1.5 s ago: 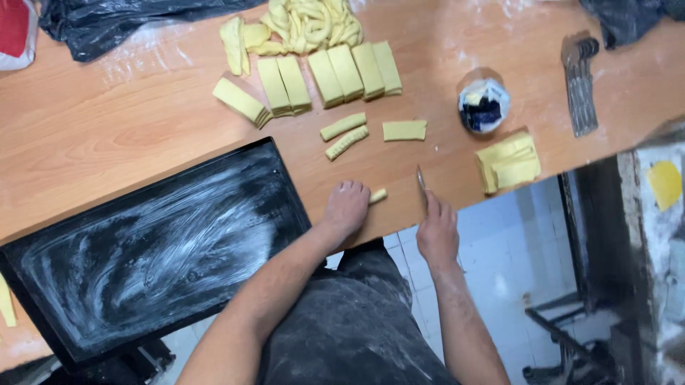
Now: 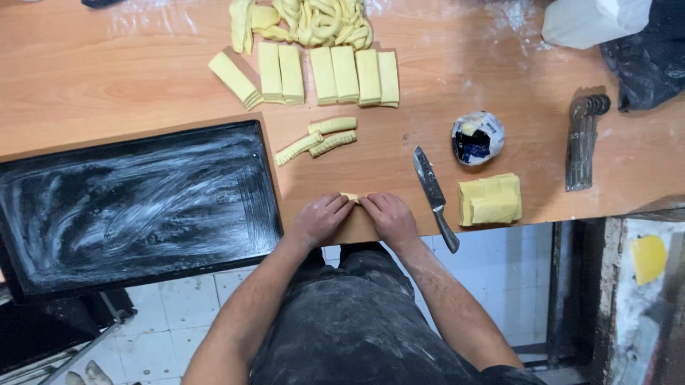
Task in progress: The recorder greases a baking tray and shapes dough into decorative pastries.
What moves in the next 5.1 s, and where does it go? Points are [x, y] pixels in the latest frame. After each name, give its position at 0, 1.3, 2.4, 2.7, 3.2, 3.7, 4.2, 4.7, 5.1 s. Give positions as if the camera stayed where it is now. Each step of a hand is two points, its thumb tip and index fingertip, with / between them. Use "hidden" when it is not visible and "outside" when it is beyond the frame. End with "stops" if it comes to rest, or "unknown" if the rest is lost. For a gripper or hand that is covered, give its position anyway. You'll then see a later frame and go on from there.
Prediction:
steel kitchen knife: [436, 200] [420, 215] [371, 233] [370, 231] [367, 228] stops
yellow dough strip: [352, 199] [367, 204] stops
left hand: [342, 214]/[350, 200] [357, 216]/[368, 204] [348, 225]/[361, 214] [347, 225]/[360, 213] [347, 224]/[360, 212] [344, 226]/[355, 214] [344, 225]/[350, 216] [341, 223]/[352, 207] [343, 221]/[352, 209]
right hand: [371, 213]/[364, 198] [414, 213]/[433, 186] [355, 268]/[377, 236] [354, 266]/[375, 234] [353, 265]/[372, 233] [352, 260]/[372, 229] [354, 266]/[373, 234] stops

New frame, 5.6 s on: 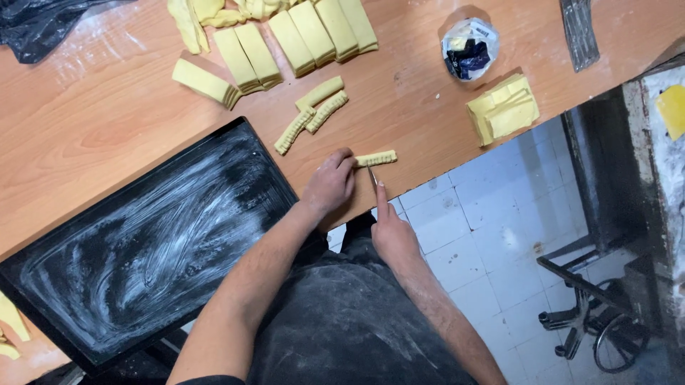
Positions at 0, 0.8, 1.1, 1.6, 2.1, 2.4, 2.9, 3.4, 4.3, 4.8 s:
steel kitchen knife: [375, 182] [372, 182] [369, 181] [368, 184] [427, 86] [432, 83] stops
yellow dough strip: [370, 159] [373, 159] [373, 161] [373, 160] [372, 141] [372, 145] [360, 151] [361, 131] [272, 167] [39, 232]
left hand: [354, 171]/[356, 158] [353, 168]/[354, 161] [352, 168]/[355, 158] [353, 167]/[353, 160] [355, 153]/[356, 145] [362, 151]/[357, 145] [336, 160]/[339, 156] [357, 121]/[351, 101] [276, 172]/[270, 164] [46, 234]/[27, 230]
right hand: [378, 227]/[385, 185] [378, 226]/[385, 186] [374, 220]/[379, 181] [379, 227]/[381, 183] [424, 119]/[424, 86] [390, 154]/[390, 140] [386, 138]/[381, 136] [369, 125]/[365, 116] [277, 157]/[275, 150] [51, 219]/[48, 215]

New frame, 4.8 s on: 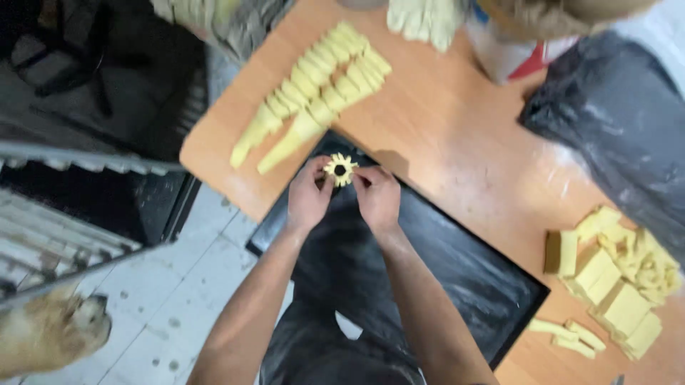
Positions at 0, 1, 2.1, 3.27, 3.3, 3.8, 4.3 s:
yellow dough strip: [339, 170] [327, 146] stops
yellow dough strip: [550, 328] [550, 328] outside outside outside [472, 330] [319, 178]
left hand: [334, 171]/[331, 154] [358, 200]/[372, 183] [493, 384]/[491, 383] outside/[528, 371] outside/[529, 370] [456, 318]/[448, 295] [311, 184]/[304, 173]
right hand: [354, 175]/[356, 170] [513, 283]/[516, 270] outside outside outside [496, 342]/[497, 331] [332, 180]/[336, 176]

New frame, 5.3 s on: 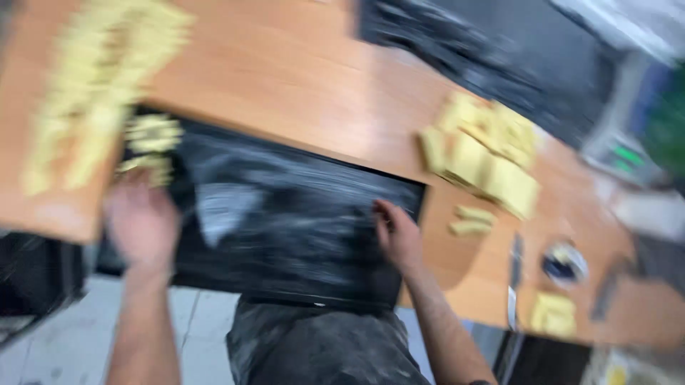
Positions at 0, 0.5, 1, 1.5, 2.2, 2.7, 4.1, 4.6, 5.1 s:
yellow dough strip: [469, 228] [469, 238] [466, 274] [449, 292] [463, 288] [473, 287] [147, 228] [144, 250] [144, 250]
left hand: [161, 192]/[155, 183] [464, 242]/[458, 233] [454, 273]/[450, 263] [422, 283]/[421, 273] [459, 270]/[449, 258] [469, 275]/[466, 267] [162, 236]/[148, 222] [154, 247]/[149, 227] [442, 270]/[449, 257]
right hand: [378, 215]/[379, 198] [487, 245]/[488, 237] [493, 286]/[488, 276] [475, 295]/[468, 289] [475, 290]/[472, 285] [481, 285]/[475, 277] [173, 223]/[174, 218] [248, 224]/[243, 213] [484, 242]/[492, 227]

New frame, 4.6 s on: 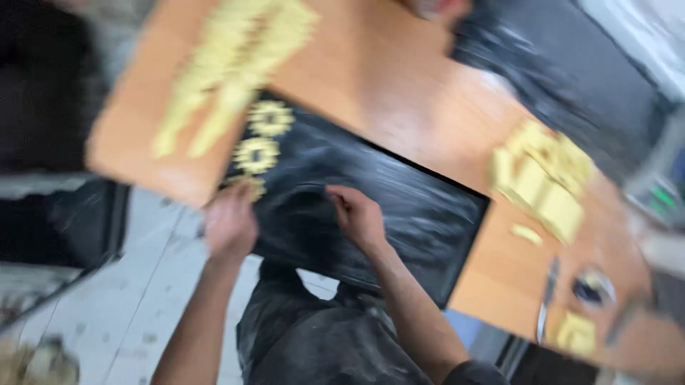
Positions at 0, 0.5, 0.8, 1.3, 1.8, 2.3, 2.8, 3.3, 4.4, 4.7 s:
yellow dough strip: [526, 233] [526, 233] [506, 261] [513, 267] [484, 298] [496, 286] [487, 281] [362, 245] [234, 235] [237, 241]
left hand: [247, 203]/[249, 184] [481, 262]/[488, 252] [488, 259]/[498, 247] [500, 267]/[495, 256] [457, 271]/[451, 268] [493, 277]/[497, 264] [477, 280]/[470, 266] [354, 253]/[345, 229] [237, 258]/[248, 240] [241, 263]/[242, 247]
right hand: [333, 196]/[329, 186] [510, 248]/[519, 236] [518, 280]/[521, 266] [524, 281]/[523, 269] [507, 309]/[497, 302] [496, 282]/[493, 276] [499, 281]/[495, 275] [383, 251]/[382, 242] [258, 238]/[261, 230] [316, 236]/[312, 219]

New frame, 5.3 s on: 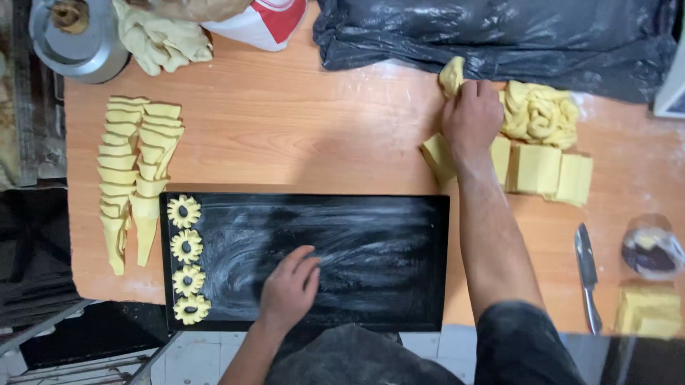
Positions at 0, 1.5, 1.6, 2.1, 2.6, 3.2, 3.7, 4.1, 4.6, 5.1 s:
flat dough scrap: [434, 111] [434, 111] [434, 111] [434, 111] [434, 111] [298, 296] [291, 297] [279, 324] [255, 285] [255, 285]
left hand: [314, 273]/[313, 261] [175, 235]/[175, 221] [181, 233]/[182, 222] [181, 234]/[184, 225] [186, 232]/[192, 226] [185, 239]/[193, 221] [252, 314]/[257, 308] [251, 340]/[265, 329] [205, 293]/[210, 288] [193, 267]/[191, 249]
right hand: [455, 98]/[464, 97] [180, 213]/[187, 204] [183, 211]/[185, 203] [187, 224]/[176, 211] [195, 224]/[188, 209] [260, 303]/[258, 282] [257, 312]/[260, 298] [279, 261]/[275, 254] [194, 254]/[204, 247] [205, 242]/[208, 235]

